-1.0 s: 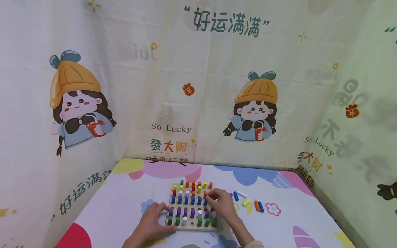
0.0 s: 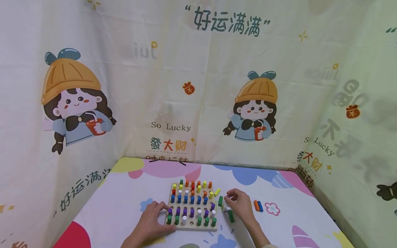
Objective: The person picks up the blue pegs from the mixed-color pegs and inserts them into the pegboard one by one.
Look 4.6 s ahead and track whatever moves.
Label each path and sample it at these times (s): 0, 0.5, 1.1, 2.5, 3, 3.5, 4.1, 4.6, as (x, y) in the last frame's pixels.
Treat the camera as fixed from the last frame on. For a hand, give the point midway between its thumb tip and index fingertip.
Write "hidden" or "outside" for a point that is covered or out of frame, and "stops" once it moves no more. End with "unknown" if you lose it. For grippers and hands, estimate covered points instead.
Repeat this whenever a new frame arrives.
blue peg: (235, 195) (235, 195) (235, 195) (234, 196) (223, 199) (215, 203) (212, 201) (212, 200)
right hand: (226, 199) (235, 201) (236, 200) (237, 201) (226, 204) (219, 205) (213, 201) (217, 205)

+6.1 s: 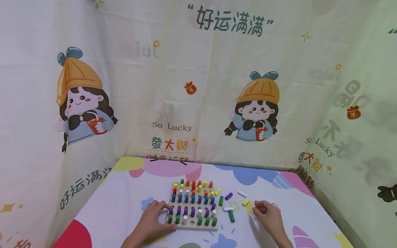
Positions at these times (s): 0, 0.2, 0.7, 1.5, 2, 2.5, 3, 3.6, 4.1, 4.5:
blue peg: hidden hidden (260, 204) (261, 206) (256, 204) (246, 204) (236, 203) (223, 202) (211, 201) (203, 200)
right hand: (255, 210) (259, 210) (263, 211) (265, 213) (259, 211) (249, 211) (239, 210) (225, 208) (213, 207) (203, 207)

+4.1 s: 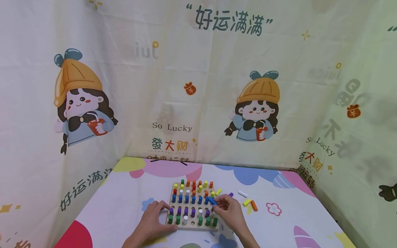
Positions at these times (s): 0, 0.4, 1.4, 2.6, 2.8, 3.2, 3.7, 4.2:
blue peg: (212, 201) (203, 200) (188, 201) (174, 206) stops
right hand: (213, 207) (204, 207) (188, 205) (175, 204) (174, 204) (172, 205) (179, 209) (191, 219)

